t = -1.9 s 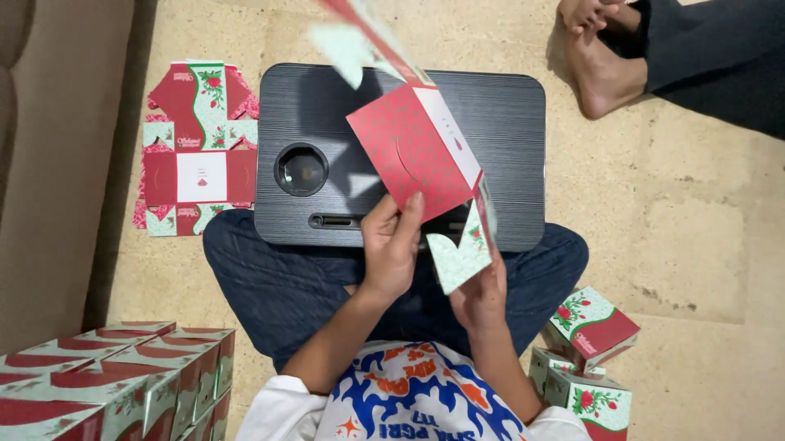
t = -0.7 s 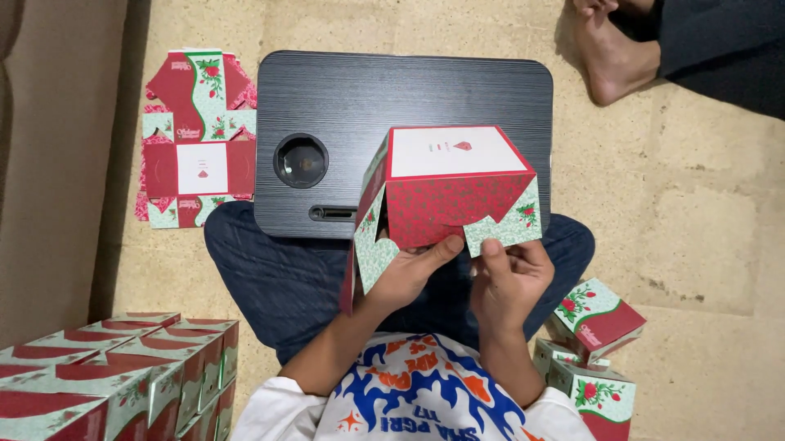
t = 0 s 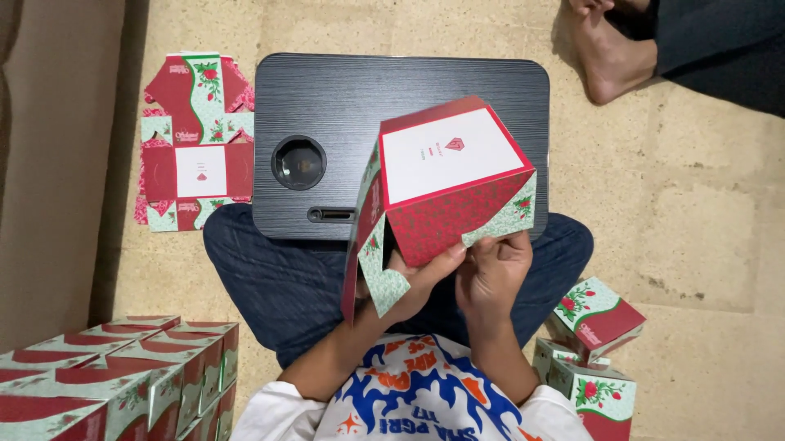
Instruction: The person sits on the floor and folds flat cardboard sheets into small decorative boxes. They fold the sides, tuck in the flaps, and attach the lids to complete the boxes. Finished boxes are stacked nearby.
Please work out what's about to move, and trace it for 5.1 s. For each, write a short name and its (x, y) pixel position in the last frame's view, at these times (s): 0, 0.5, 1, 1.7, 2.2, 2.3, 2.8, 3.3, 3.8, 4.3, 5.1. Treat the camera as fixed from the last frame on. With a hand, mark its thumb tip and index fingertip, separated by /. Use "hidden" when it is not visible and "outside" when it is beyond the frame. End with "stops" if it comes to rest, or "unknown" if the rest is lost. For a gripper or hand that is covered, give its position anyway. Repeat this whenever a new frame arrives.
red and green floral cardboard box: (448, 184) (414, 186) (425, 165) (413, 174) (409, 170) (410, 165) (411, 164) (431, 158) (422, 165) (397, 202) (414, 214)
left hand: (469, 246)/(458, 217) (411, 203)/(421, 223) (404, 267)/(417, 222) (416, 222)/(420, 216) (403, 197)/(411, 192) (405, 191)/(415, 186) (408, 192)/(419, 192) (428, 165)/(434, 170) (420, 273)/(428, 250) (405, 267)/(425, 251) (384, 251)/(377, 246)
right hand: (479, 227)/(492, 221) (446, 250)/(497, 190) (480, 212)/(472, 196) (477, 211)/(471, 188) (450, 221)/(453, 213) (449, 205)/(451, 198) (443, 191)/(438, 182) (438, 195)/(435, 194) (455, 220)/(448, 214) (411, 258)/(421, 255) (461, 263)/(464, 274)

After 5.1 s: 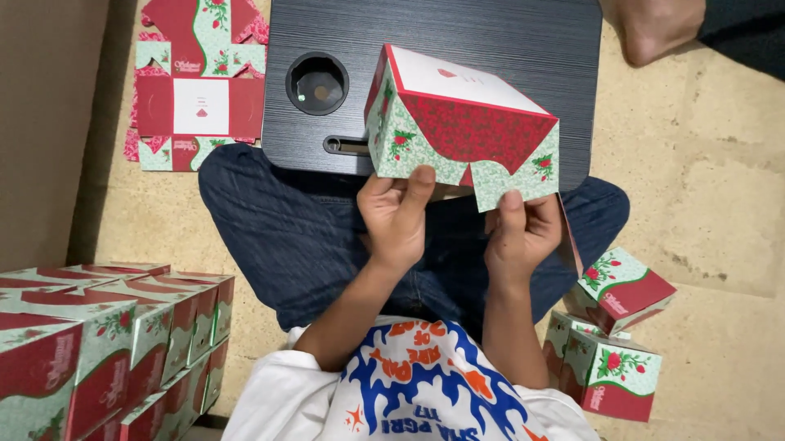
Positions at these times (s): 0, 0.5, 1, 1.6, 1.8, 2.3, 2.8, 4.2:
red and green floral cardboard box: (464, 125) (482, 131) (489, 128) (474, 136) (475, 115) (460, 111) (462, 108) (464, 103)
left hand: (428, 163)/(420, 157) (442, 185)/(438, 179) (462, 193)/(452, 181) (416, 166)/(419, 168) (425, 145)/(434, 136) (467, 143)/(460, 95) (440, 169)/(426, 162) (448, 162)/(429, 156)
right hand: (510, 192)/(511, 208) (505, 200)/(513, 219) (508, 206)/(508, 209) (500, 204)/(496, 192) (513, 204)/(489, 227) (536, 172)/(514, 159) (523, 175)/(519, 158) (481, 154)/(476, 147)

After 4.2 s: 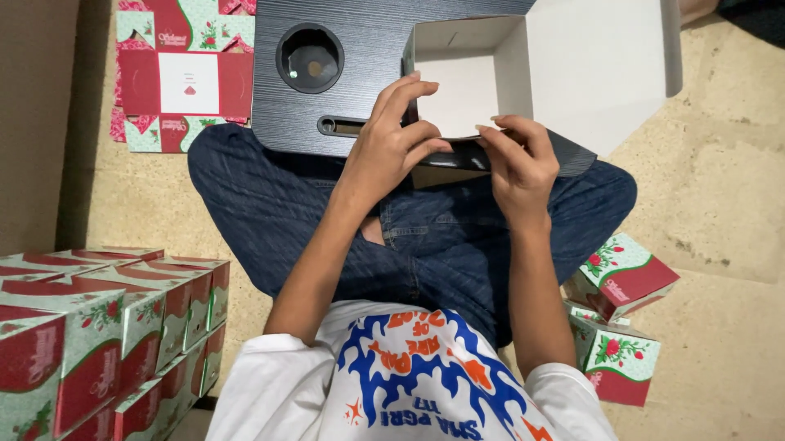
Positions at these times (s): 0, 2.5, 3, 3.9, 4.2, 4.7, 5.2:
red and green floral cardboard box: (470, 80) (495, 62) (480, 72) (480, 75) (481, 77) stops
left hand: (452, 145)/(431, 138) outside (433, 49)/(440, 4) (424, 64)/(438, 35) (422, 69)/(442, 41) stops
right hand: (487, 136)/(482, 128) (593, 7)/outside (552, 73)/(559, 27) (532, 87)/(544, 53) (534, 88)/(547, 56) (543, 82)/(552, 51) (542, 79)/(552, 51)

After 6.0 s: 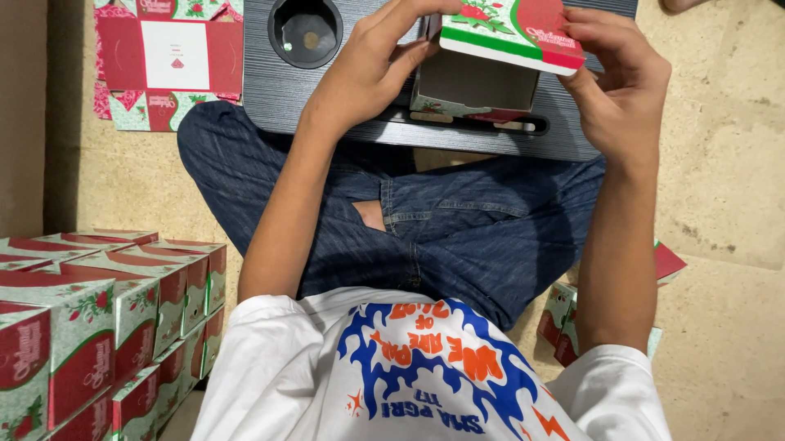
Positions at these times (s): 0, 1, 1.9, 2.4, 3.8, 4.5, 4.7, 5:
red and green floral cardboard box: (491, 59) (492, 61) (492, 41) (496, 40) (479, 41) stops
left hand: (430, 44)/(457, 13) (432, 52)/outside (416, 36)/outside (425, 23)/outside (429, 27)/outside (433, 31)/outside (431, 31)/outside (430, 23)/outside
right hand: (562, 62)/(574, 27) (555, 69)/(564, 40) (558, 64)/(564, 35) stops

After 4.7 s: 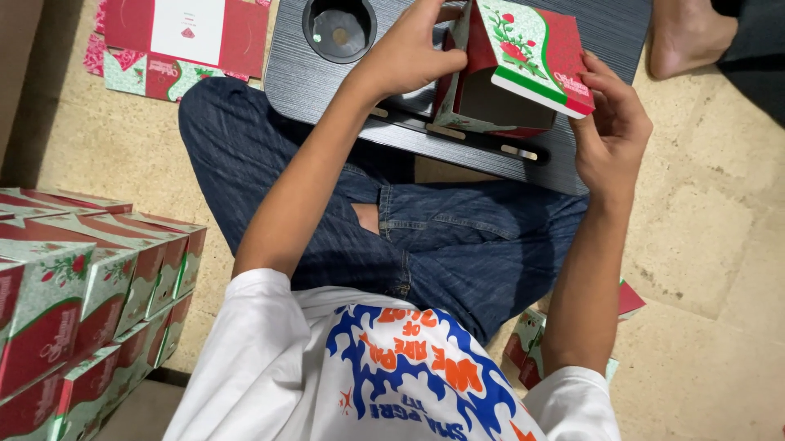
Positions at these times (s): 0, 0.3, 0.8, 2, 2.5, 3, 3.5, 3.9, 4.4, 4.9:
red and green floral cardboard box: (513, 69) (510, 67) (513, 66) (513, 69) (565, 230) (604, 354) stops
flat red and green box sheet with white back: (189, 10) (189, 10) (189, 10) (189, 10) (189, 10) (189, 10) outside outside outside (610, 47)
left hand: (464, 51)/outside (465, 44)/(478, 5) (471, 1)/(468, 15) (446, 118)/(485, 102) outside (255, 72)/(242, 43) (246, 72)/(240, 55) (222, 35)/(209, 6) outside (526, 273)/(532, 254)

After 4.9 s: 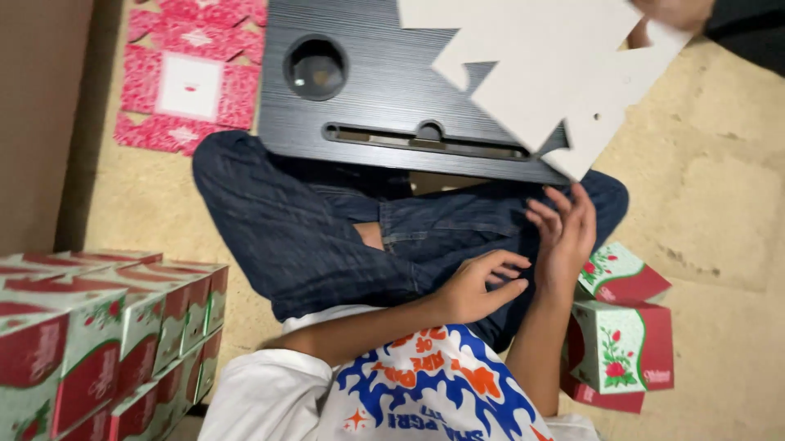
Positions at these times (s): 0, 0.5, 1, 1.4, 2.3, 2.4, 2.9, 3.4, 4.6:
flat red and green box sheet with white back: (552, 55) (569, 28) (532, 44) (422, 37) (425, 42) (427, 44) (453, 43) (516, 30) (449, 48)
left hand: (523, 275)/(527, 256) (554, 91)/(562, 51) (491, 136)/(473, 88) (413, 137)/(395, 105) (377, 122)/(369, 105) (345, 89)/(329, 59) (332, 69)/(324, 53) (397, 84)/(391, 61) (307, 52)/(303, 34)
right hand: (579, 206)/(574, 187) (636, 136)/(635, 136) (652, 160)/(655, 149) (643, 152)/(635, 140) (624, 144)/(621, 137) (617, 142)/(617, 133) (567, 115)/(548, 123) (559, 118)/(543, 120) (621, 157)/(612, 150)

